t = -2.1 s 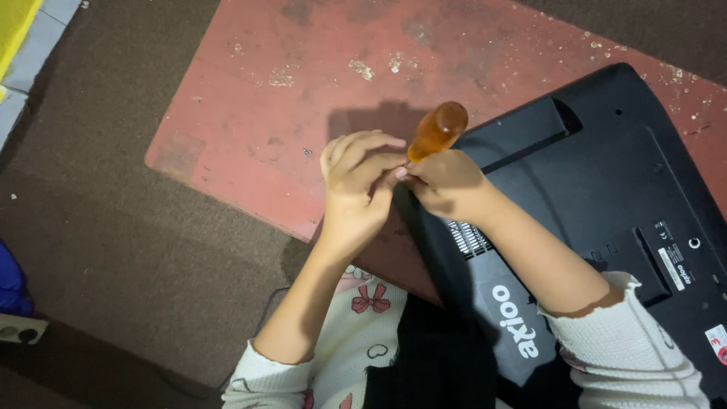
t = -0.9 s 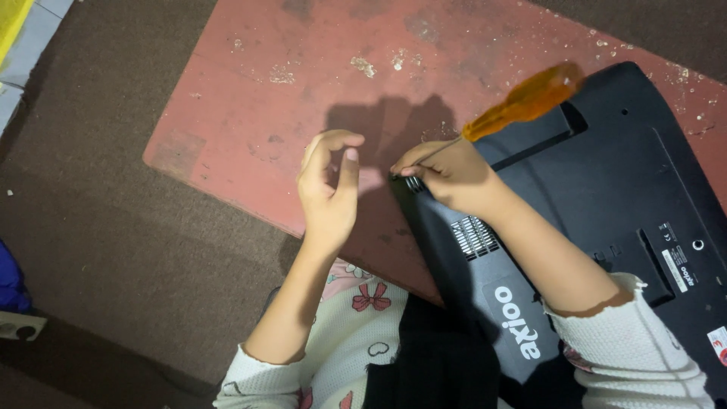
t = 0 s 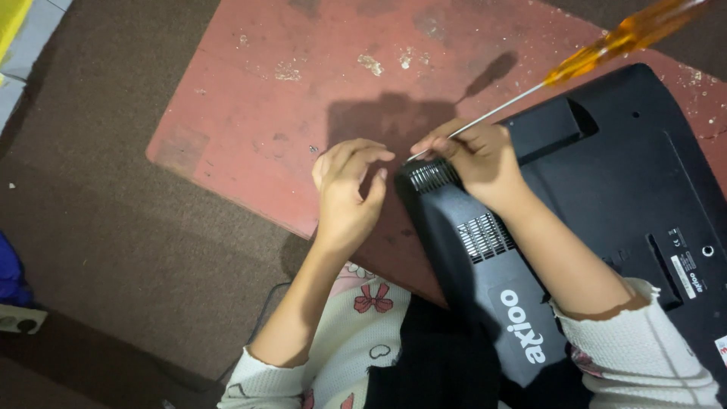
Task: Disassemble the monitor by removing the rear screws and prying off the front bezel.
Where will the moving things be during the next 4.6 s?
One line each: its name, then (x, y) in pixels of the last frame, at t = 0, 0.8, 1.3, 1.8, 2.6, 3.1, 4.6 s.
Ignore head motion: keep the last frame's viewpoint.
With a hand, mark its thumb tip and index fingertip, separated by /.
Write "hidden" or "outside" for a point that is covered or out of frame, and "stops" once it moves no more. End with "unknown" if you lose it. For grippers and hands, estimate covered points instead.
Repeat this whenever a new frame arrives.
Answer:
long screwdriver with translucent orange handle: (550, 81) (532, 73) (529, 71) (516, 72) (504, 73) stops
small screw: (408, 160) (445, 136) (361, 143) (294, 150) stops
left hand: (386, 170)/(390, 159) (446, 147)/(438, 128) (360, 142)/(352, 139) (286, 157)/(289, 150) (291, 160)/(290, 153) (284, 147)/(286, 151) (294, 151)/(288, 159)
right hand: (429, 139)/(421, 148) (485, 106)/(469, 114) (480, 115)/(467, 123) (477, 115)/(471, 126) (475, 119)/(466, 130) stops

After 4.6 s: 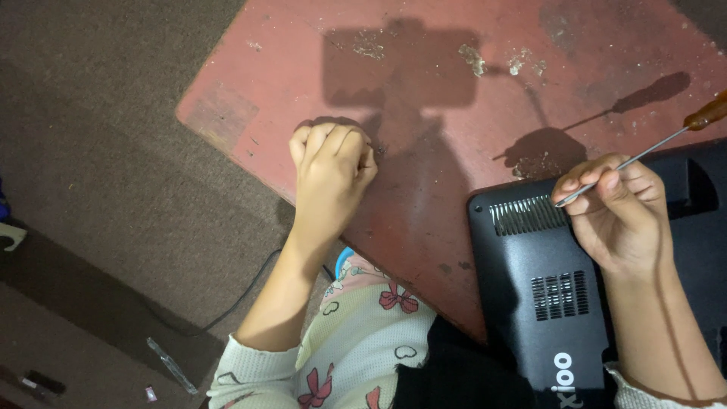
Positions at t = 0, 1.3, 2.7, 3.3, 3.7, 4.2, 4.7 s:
long screwdriver with translucent orange handle: (671, 136) (670, 137) outside outside outside outside outside
left hand: (366, 151)/(359, 162) (366, 151)/(378, 130) (364, 152)/(369, 128) (722, 98)/outside outside outside (716, 166)/outside
right hand: (606, 176)/(587, 183) (608, 175)/(589, 181) (712, 170)/(703, 167) (693, 161)/(668, 173) (678, 168)/(662, 171) (682, 182)/(675, 202) (686, 177)/(678, 200)

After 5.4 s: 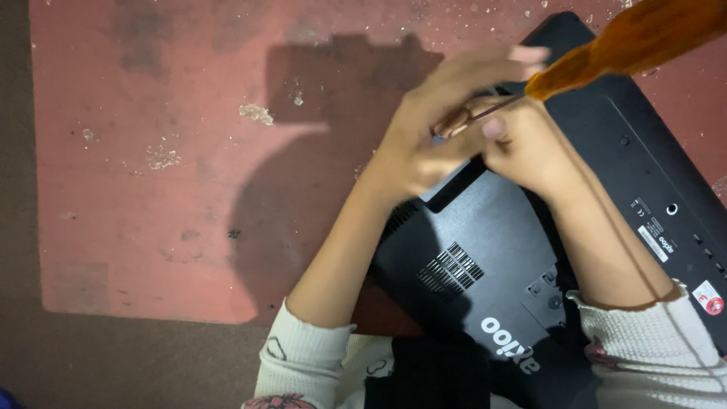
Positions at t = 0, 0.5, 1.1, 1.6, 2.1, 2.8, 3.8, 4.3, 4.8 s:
long screwdriver with translucent orange handle: (533, 90) (529, 115) (520, 83) (528, 81) (510, 79) (526, 83) (529, 94) (534, 92) (527, 90)
left hand: (506, 121)/(533, 74) (556, 130)/(542, 102) (484, 114)/(492, 103) (487, 119)/(480, 106) (485, 120)/(462, 112) (488, 127)/(493, 99) (483, 122)/(475, 119) (484, 125)/(480, 117) (479, 121)/(483, 111)
right hand: (487, 128)/(451, 129) (484, 133)/(456, 127) (458, 126)/(479, 137) (478, 108)/(469, 122) (457, 117)/(468, 130) (481, 114)/(483, 141) (457, 127)/(463, 133) (460, 128)/(452, 115) (479, 126)/(492, 144)

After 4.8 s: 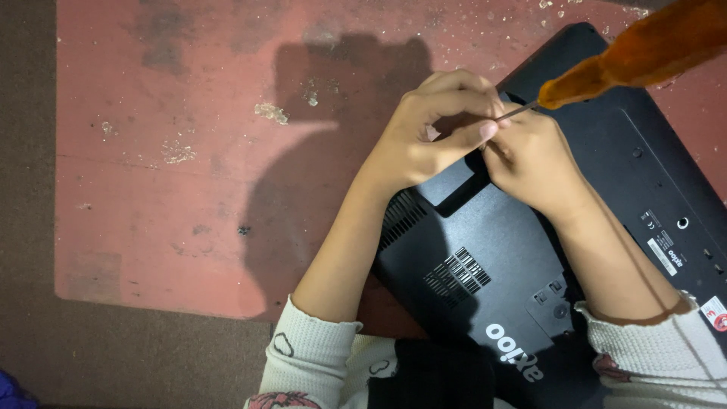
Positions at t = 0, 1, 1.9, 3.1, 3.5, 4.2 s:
long screwdriver with translucent orange handle: (544, 99) (561, 116) (552, 95) (563, 86) (525, 82) (499, 63)
left hand: (496, 128)/(499, 118) (499, 132)/(497, 129) (494, 125)/(498, 120) (492, 120)/(499, 114) (494, 120)/(481, 116) (493, 121)/(477, 109)
right hand: (492, 133)/(505, 151) (494, 130)/(490, 148) (474, 133)/(490, 145) (475, 126)/(492, 147) (475, 125)/(486, 138) (469, 130)/(482, 137)

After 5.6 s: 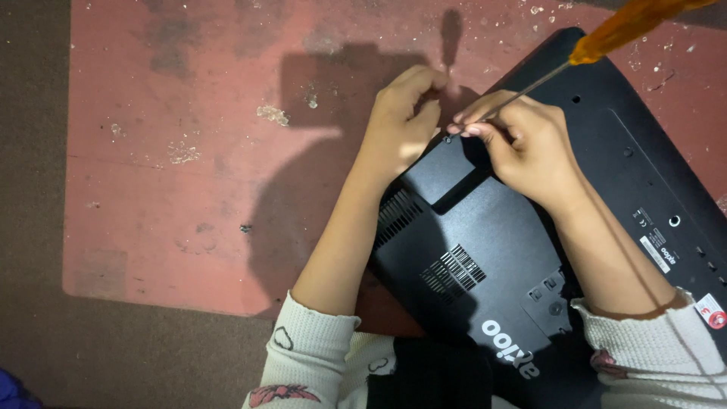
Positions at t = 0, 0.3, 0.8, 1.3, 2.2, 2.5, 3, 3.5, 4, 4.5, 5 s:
long screwdriver with translucent orange handle: (574, 60) (550, 65) (581, 77) (677, 13) (598, 57) (569, 68) (576, 69) (583, 67) (590, 66) (589, 68) (575, 73)
small screw: (448, 139) (448, 140) (450, 133) (479, 112) (229, 257) (222, 254) (234, 236) hidden hidden hidden hidden
left hand: (425, 107)/(455, 97) (425, 114)/(447, 115) (427, 113)/(449, 115) (484, 128)/(487, 103) (230, 264)/(224, 255) (217, 262)/(223, 250) (229, 244)/(233, 242) (223, 245)/(228, 247) (223, 235)/(218, 217) (222, 238)/(224, 234) (229, 236)/(237, 228)
right hand: (466, 118)/(473, 139) (467, 126)/(456, 131) (469, 117)/(461, 127) (523, 85)/(525, 85) (510, 90)/(516, 91) (501, 89)/(510, 94) (497, 94)/(498, 99) stops

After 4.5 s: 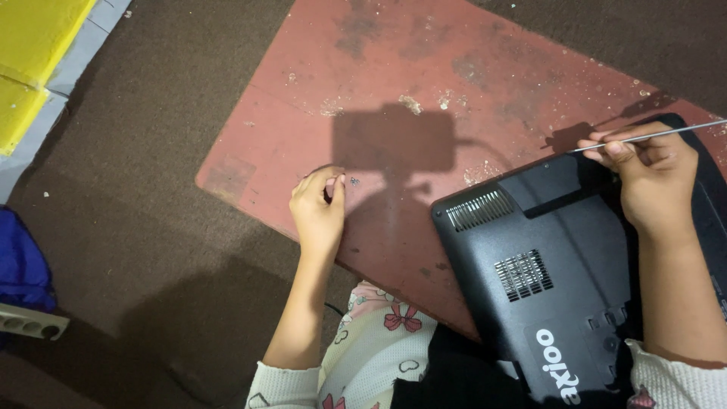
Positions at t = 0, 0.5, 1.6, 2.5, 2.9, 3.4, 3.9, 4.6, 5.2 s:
long screwdriver with translucent orange handle: (696, 127) (682, 130) outside outside (683, 76) (602, 56) (624, 71) (591, 164) (561, 171)
black Axioo monitor: (625, 286) (625, 286) (625, 286) (647, 302) (599, 294) (640, 280) (676, 293) (669, 260) (659, 225)
left hand: (339, 179)/(342, 176) (342, 181)/(351, 177) (332, 188)/(352, 173) (485, 271)/(489, 219) (401, 324)/(433, 248) (463, 381)/(478, 310) (494, 380)/(526, 348) (512, 330)/(517, 331) (516, 317)/(522, 317)
right hand: (608, 135)/(607, 142) (606, 137)/(607, 142) outside (669, 106)/(665, 118) (566, 95)/(565, 103) (512, 111)/(513, 120) (519, 124)/(524, 135) (499, 173)/(496, 178) (512, 171)/(498, 179)

